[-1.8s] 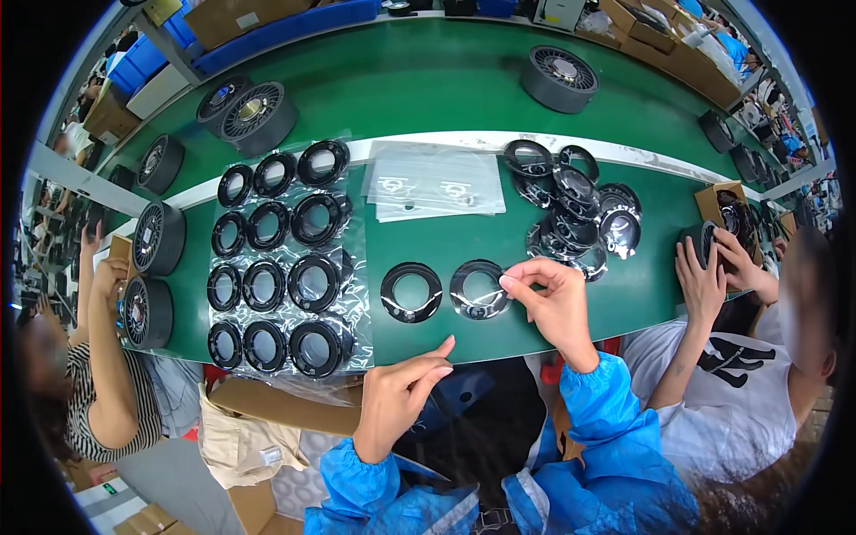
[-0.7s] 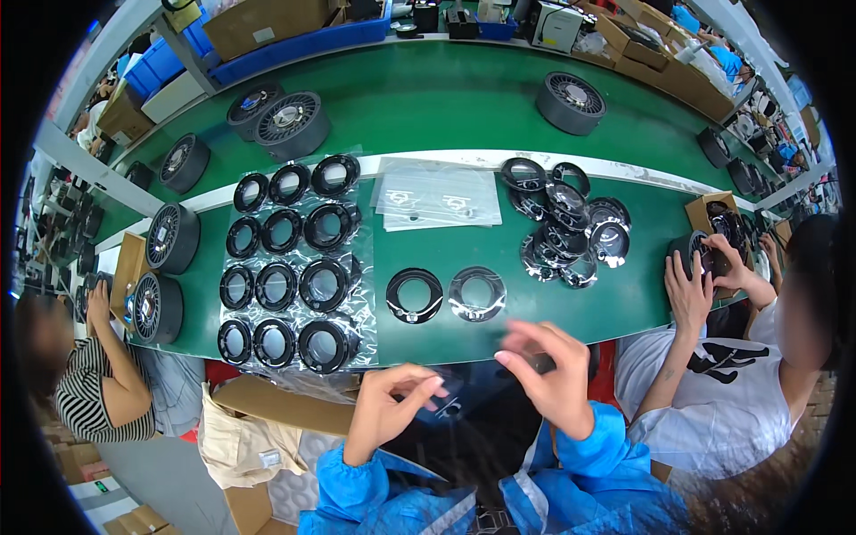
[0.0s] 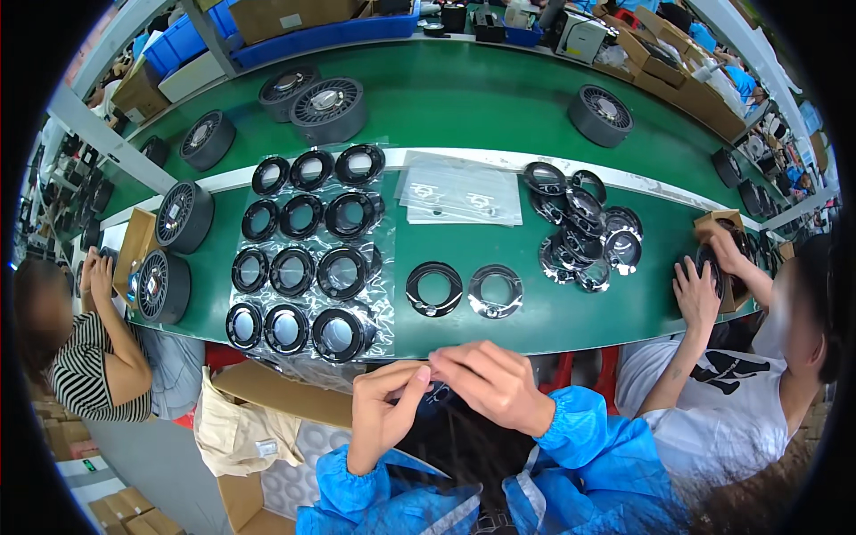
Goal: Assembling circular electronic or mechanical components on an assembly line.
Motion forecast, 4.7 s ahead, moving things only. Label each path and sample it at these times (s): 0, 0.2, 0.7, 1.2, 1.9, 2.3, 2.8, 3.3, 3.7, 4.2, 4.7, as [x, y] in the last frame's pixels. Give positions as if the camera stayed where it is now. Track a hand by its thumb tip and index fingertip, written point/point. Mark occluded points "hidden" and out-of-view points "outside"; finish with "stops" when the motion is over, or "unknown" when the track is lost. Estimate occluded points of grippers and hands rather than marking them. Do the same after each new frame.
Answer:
glossy black ring: [495, 290] [495, 290] [495, 290] [495, 290] [495, 290] [505, 307] [420, 283] [550, 216] [573, 201] [574, 213] hidden
glossy black ring: [433, 289] [433, 289] [433, 289] [433, 289] [433, 289] [433, 289] [418, 288] [549, 221] [573, 205] [574, 217] hidden
clear backing sheet: [436, 385] [432, 384] [437, 377] [440, 379] [425, 420] [312, 373] hidden hidden hidden hidden hidden
left hand: [422, 371]/[431, 367] [418, 363]/[430, 359] [432, 378]/[434, 372] [438, 380]/[435, 373] [419, 423]/[425, 419] [319, 362]/[320, 362] [342, 335]/[337, 329] [348, 384]/[346, 371] [378, 407]/[375, 386] [414, 444]/[418, 418] [475, 426]/[488, 406]
right hand: [455, 384]/[439, 361] [452, 380]/[439, 366] [464, 286]/[466, 281] [460, 284]/[462, 279] [489, 297]/[489, 268] [494, 326]/[499, 283] [415, 311]/[420, 262] [532, 243]/[546, 190] [564, 220]/[570, 184] [563, 238]/[564, 191] [568, 251]/[572, 198]

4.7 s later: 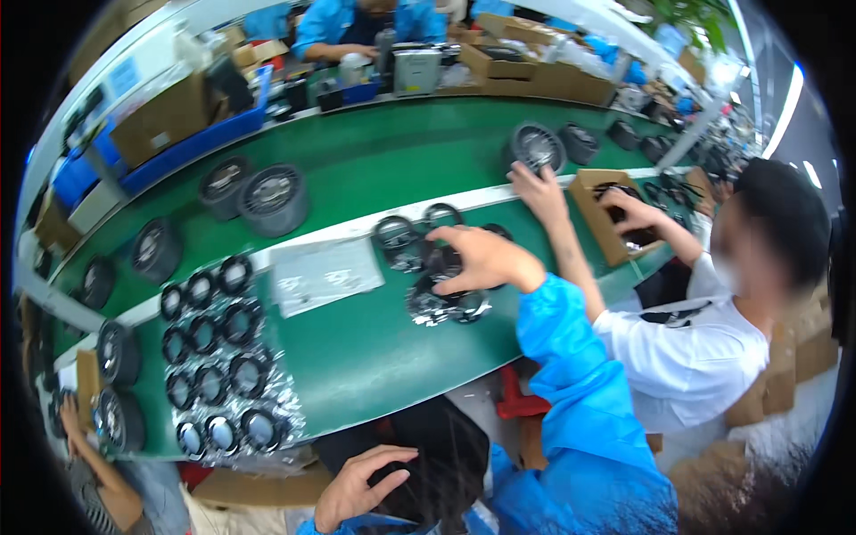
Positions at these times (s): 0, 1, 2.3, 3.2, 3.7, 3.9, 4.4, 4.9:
stack of black rings: [443, 265] [422, 281] [404, 158] [431, 153] stops
stack of black rings: [488, 260] [488, 260] [488, 260] [491, 239] [461, 307] [454, 317] [435, 208] [413, 177]
left hand: [408, 475]/[415, 454] [424, 334]/[414, 300] [436, 343]/[424, 310] [450, 307]/[411, 275] [450, 308]/[436, 274] [446, 304]/[436, 272] [418, 309]/[401, 283] [432, 315]/[433, 304]
right hand: [440, 290]/[431, 238] [441, 323]/[419, 260] [423, 177]/[431, 125] [489, 253]/[491, 224] [472, 318]/[462, 275] [454, 334]/[448, 279] [441, 215]/[440, 188] [421, 172]/[427, 173]

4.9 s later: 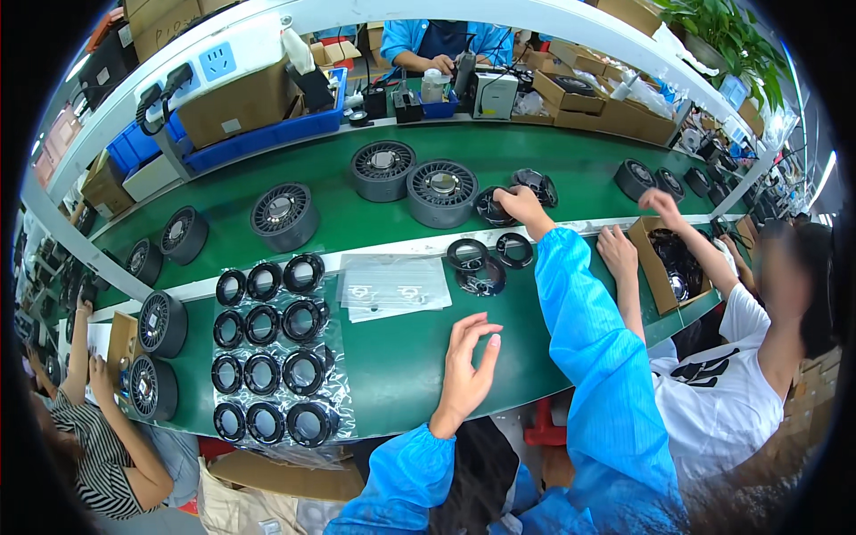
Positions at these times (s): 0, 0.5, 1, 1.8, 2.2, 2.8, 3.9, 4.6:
stack of black rings: [495, 206] [517, 216] stops
stack of black rings: [467, 255] [467, 255] [468, 251] [482, 279] [495, 311] [492, 297] [486, 258] [485, 262]
left hand: [494, 339]/[496, 328] [497, 339]/[495, 322] [505, 321]/[489, 286] [492, 316]/[465, 277] [491, 310]/[464, 278] [485, 311]/[467, 282] [345, 478]/[355, 471] [314, 463]/[308, 440]
right hand: [492, 197]/[497, 198] [512, 243]/[527, 231] [465, 252]/[478, 234] [481, 277]/[488, 251] [490, 317]/[494, 279] [499, 292]/[500, 261] [481, 283]/[474, 236] [434, 300]/[435, 250]

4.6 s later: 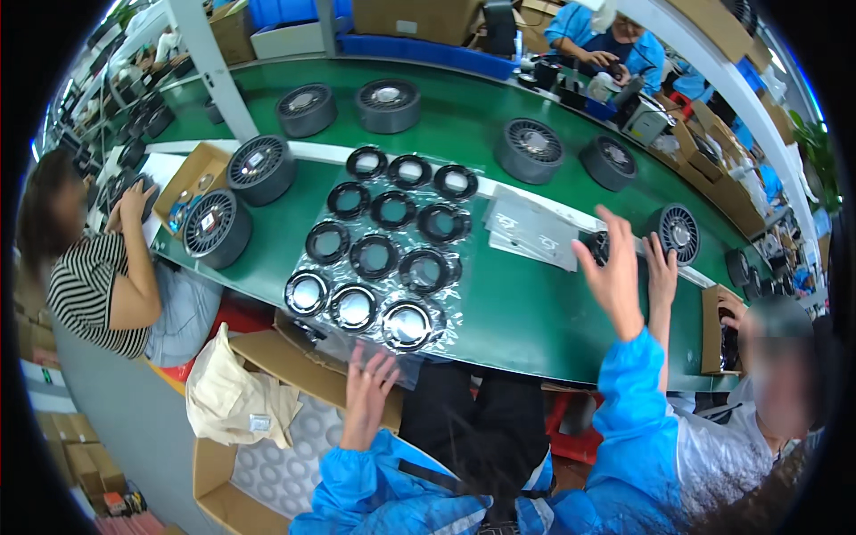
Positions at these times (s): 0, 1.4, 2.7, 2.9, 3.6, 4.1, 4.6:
glossy black ring: [407, 325] [501, 314] stops
glossy black ring: hidden [417, 329] [559, 309] [549, 321] [536, 326] [545, 323] [545, 323]
clear backing sheet: hidden hidden hidden hidden [516, 225] [523, 225] [561, 339]
left hand: [364, 369]/[362, 344] [294, 342]/[312, 327] [362, 268]/[344, 228] [382, 254]/[362, 216] [530, 356]/[546, 308] [527, 353]/[540, 299] [545, 357]/[544, 335]
right hand: [564, 260]/[584, 219] [489, 346]/[506, 292] [549, 300]/[550, 281] [538, 336]/[551, 294] [544, 240]/[551, 217] [545, 240]/[549, 220] [585, 335]/[594, 307]

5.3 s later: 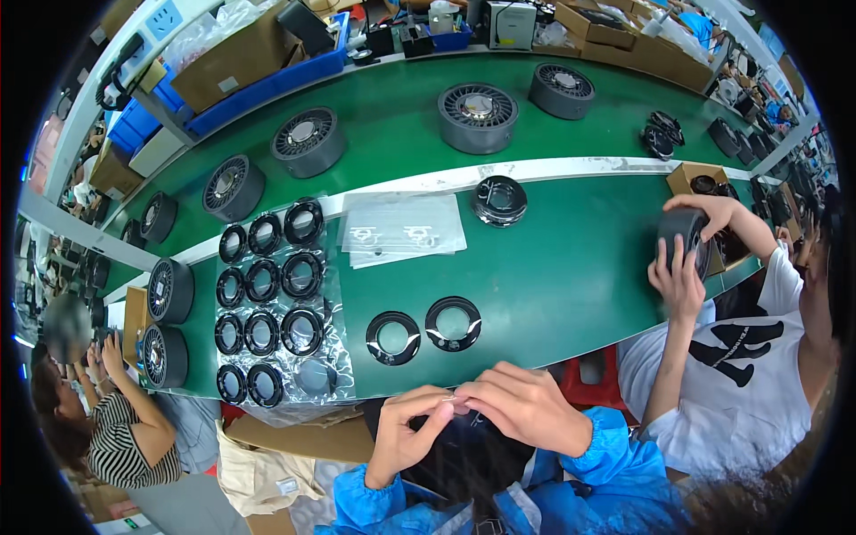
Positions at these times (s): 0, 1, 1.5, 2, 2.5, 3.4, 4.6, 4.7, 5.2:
glossy black ring: [453, 324] [453, 324] [453, 324] [453, 324] [453, 324] [453, 324] [453, 324] [453, 324] [414, 341]
clear backing sheet: [461, 412] [447, 409] [447, 410] [444, 411] [433, 415] [416, 415] [422, 449] [410, 449] [321, 405]
left hand: [451, 405]/[462, 401] [441, 399]/[441, 395] [441, 400]/[443, 395] [439, 397]/[443, 392] [433, 427]/[436, 422] [406, 415]/[407, 410] [400, 433]/[408, 430] [388, 435]/[396, 432] [313, 372]/[308, 363]
right hand: [476, 405]/[461, 390] [479, 311]/[481, 308] [480, 311]/[482, 306] [493, 330]/[495, 312] [454, 442]/[443, 428] [425, 328]/[427, 323] [430, 348]/[433, 322] [444, 349]/[443, 317] [416, 362]/[407, 317]

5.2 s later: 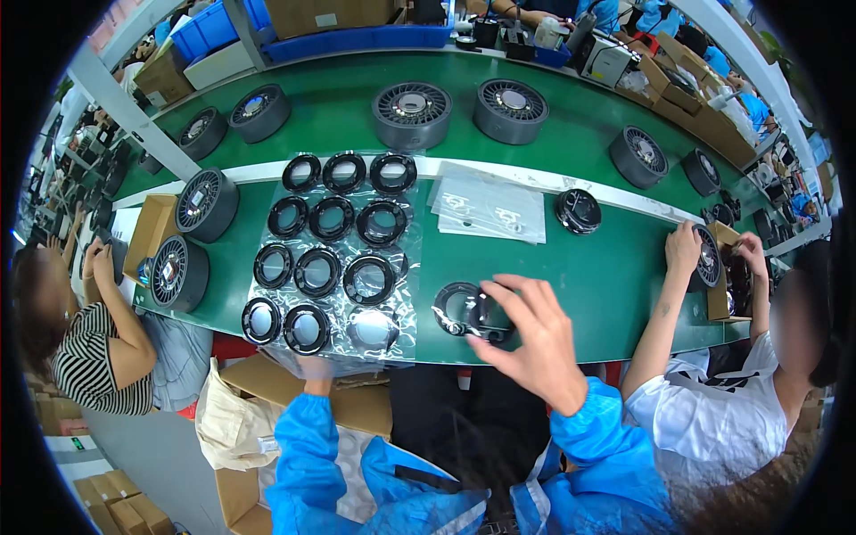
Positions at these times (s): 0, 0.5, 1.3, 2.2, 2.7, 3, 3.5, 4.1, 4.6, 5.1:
glossy black ring: [460, 309] [472, 310] [584, 210] hidden hidden hidden hidden hidden hidden hidden
glossy black ring: [491, 313] [473, 306] [584, 207] [589, 208] stops
glossy black ring: [306, 328] [306, 328] [306, 328] [306, 328] [322, 325] [466, 290] [473, 308] stops
glossy black ring: [261, 321] [261, 321] [261, 321] [261, 321] [261, 321] [261, 321] [261, 321] [272, 317] [531, 272] [533, 319]
left hand: [328, 328]/[325, 318] [375, 375]/[372, 361] [401, 409]/[393, 383] [340, 381]/[322, 358] [325, 357]/[302, 349] [321, 361]/[307, 352] [272, 363]/[278, 346] [281, 348]/[277, 344] [246, 343]/[220, 332] [364, 282]/[346, 250]
right hand: [485, 334]/[492, 288] [466, 332]/[465, 285] [578, 227]/[588, 184] [536, 219]/[545, 168] [318, 304]/[311, 288] [434, 272]/[434, 262] [466, 343]/[467, 283] [278, 341]/[271, 319] [509, 240]/[507, 244] [520, 338]/[527, 279]

